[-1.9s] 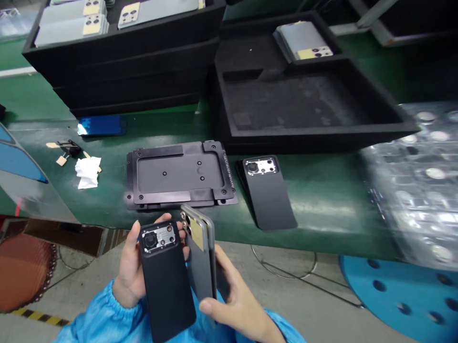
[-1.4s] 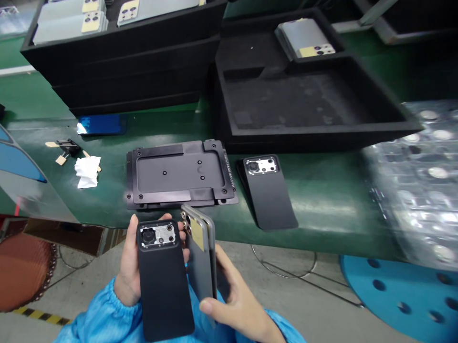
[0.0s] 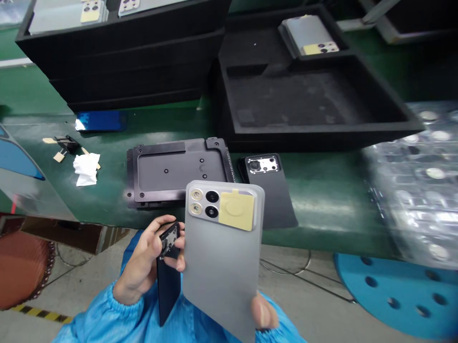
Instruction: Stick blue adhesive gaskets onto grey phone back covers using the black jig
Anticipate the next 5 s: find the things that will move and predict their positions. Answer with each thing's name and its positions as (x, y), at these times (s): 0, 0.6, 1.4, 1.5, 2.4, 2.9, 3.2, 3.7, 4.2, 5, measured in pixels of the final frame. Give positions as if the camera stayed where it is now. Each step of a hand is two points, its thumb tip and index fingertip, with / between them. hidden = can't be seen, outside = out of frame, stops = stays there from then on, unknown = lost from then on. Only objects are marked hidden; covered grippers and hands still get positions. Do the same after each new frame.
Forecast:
phone back cover with black inner side: (169, 273) (169, 274) (163, 265) (162, 266) (154, 285) (152, 283) (153, 283) (155, 284) (151, 284) (170, 289)
stack of grey phone back covers: (222, 257) (240, 255) (188, 257) (204, 272) (232, 268) (230, 268) (229, 268) stops
left hand: (163, 237)/(176, 221) (152, 234)/(172, 219) (133, 220)/(156, 211) (130, 212)/(157, 211) (148, 214)/(169, 222) (148, 216)/(166, 219) (150, 215)/(166, 220) (155, 214)/(168, 223) (152, 217)/(168, 219) (142, 214)/(167, 218)
right hand: (259, 322)/(186, 242) (254, 306)/(198, 239) (187, 311)/(181, 248) (210, 321)/(190, 249) (266, 280)/(203, 248) (262, 280)/(205, 249) (261, 280)/(204, 246) (258, 280)/(205, 245) stops

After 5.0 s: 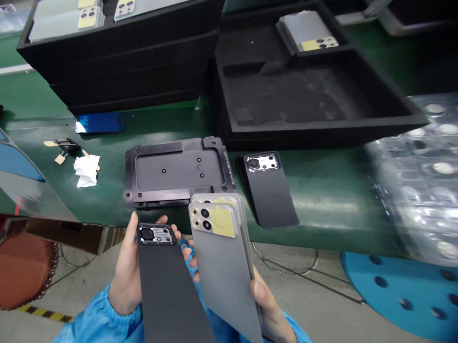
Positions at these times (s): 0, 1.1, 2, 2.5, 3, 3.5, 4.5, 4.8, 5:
phone back cover with black inner side: (169, 288) (167, 282) (164, 284) (171, 284) (148, 281) (157, 291) (145, 281) stops
stack of grey phone back covers: (224, 267) (224, 267) (224, 267) (224, 267) (277, 264) (236, 249) (228, 274) (220, 268) (161, 277)
left hand: (142, 214)/(165, 218) (147, 223)/(159, 217) (158, 226)/(176, 222) (171, 228)/(180, 220) (180, 230)/(201, 242) (184, 232)/(198, 246) unknown
right hand: (253, 279)/(200, 244) (250, 281)/(202, 243) (250, 283)/(204, 243) (249, 283)/(203, 243) (295, 332)/(216, 238) (265, 303)/(210, 231) outside/(217, 244) (227, 323)/(201, 245) (160, 320)/(166, 254)

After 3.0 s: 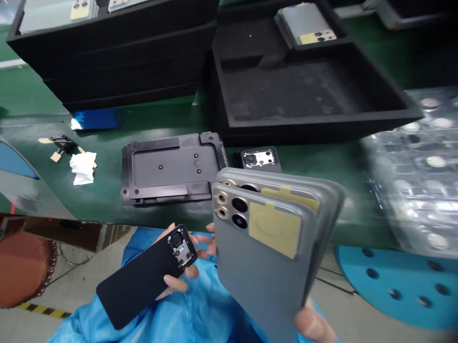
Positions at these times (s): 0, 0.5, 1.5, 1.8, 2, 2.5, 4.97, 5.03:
phone back cover with black inner side: (145, 277) (154, 286) (142, 277) (137, 273) (140, 274) hidden hidden hidden
stack of grey phone back covers: (270, 257) (231, 246) (228, 267) (216, 262) (158, 270) (170, 259) (260, 181) (260, 181)
blue adhesive gasket: (14, 160) (14, 160) (14, 160) (14, 160) (14, 160) hidden outside outside
right hand: (288, 323)/(212, 234) (259, 296)/(206, 227) (248, 338)/(212, 239) (222, 316)/(197, 241) (157, 315)/(162, 250) (165, 317)/(172, 242) outside outside

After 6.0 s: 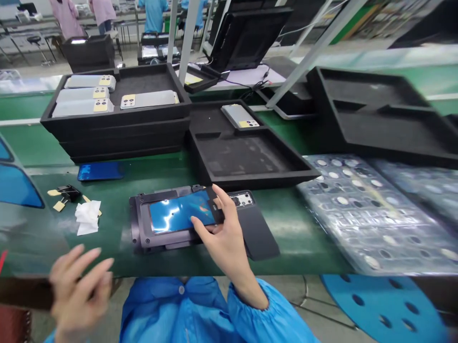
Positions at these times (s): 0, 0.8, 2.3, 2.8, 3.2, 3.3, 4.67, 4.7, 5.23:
grey phone back cover: (256, 225) (254, 222) (201, 292) (188, 214) (181, 214) (181, 214) (182, 218) stops
left hand: (122, 264)/(128, 254) (167, 236)/(164, 215) (167, 279)/(157, 255) (138, 216)/(134, 208) (149, 215)/(138, 202) (151, 216)/(138, 203) (152, 220)/(139, 208) stops
right hand: (194, 215)/(209, 187) (244, 234)/(260, 217) (245, 339)/(223, 281) (210, 227)/(205, 199) (205, 226)/(197, 193) (205, 226)/(198, 193) (206, 228)/(195, 199) stops

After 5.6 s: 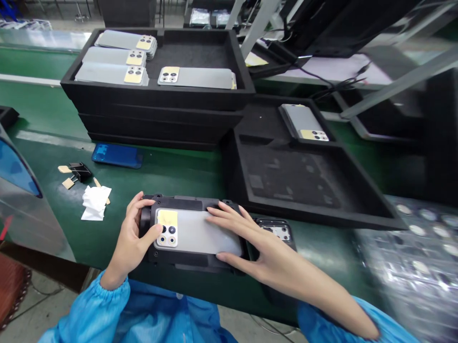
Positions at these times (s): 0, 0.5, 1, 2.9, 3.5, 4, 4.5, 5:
grey phone back cover: (198, 232) (195, 228) (190, 223) (216, 90) (252, 170) (355, 154) hidden (179, 114)
blue adhesive gasket: hidden hidden hidden (205, 89) (245, 172) (331, 161) (296, 161) (177, 117)
left hand: (161, 223)/(153, 205) (160, 217)/(150, 201) (157, 211)/(143, 194) unknown
right hand: (217, 250)/(202, 217) (214, 242)/(219, 217) (191, 266)/(200, 236) unknown

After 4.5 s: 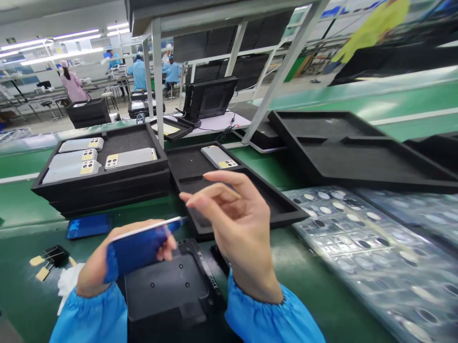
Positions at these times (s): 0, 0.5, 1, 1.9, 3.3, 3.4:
grey phone back cover: (142, 247) (112, 217) (109, 211) (114, 214) (156, 231) (156, 235)
blue adhesive gasket: (142, 249) (112, 217) (109, 211) (114, 214) (156, 231) (156, 235)
left hand: (76, 252)/(148, 230) (68, 192)/(119, 191) (70, 191)/(114, 186) (71, 194)/(125, 192) unknown
right hand: (190, 196)/(205, 179) (136, 240)/(144, 257) (138, 248)/(139, 266) (119, 262)/(129, 256) (157, 234)/(156, 227) (151, 241)/(149, 235)

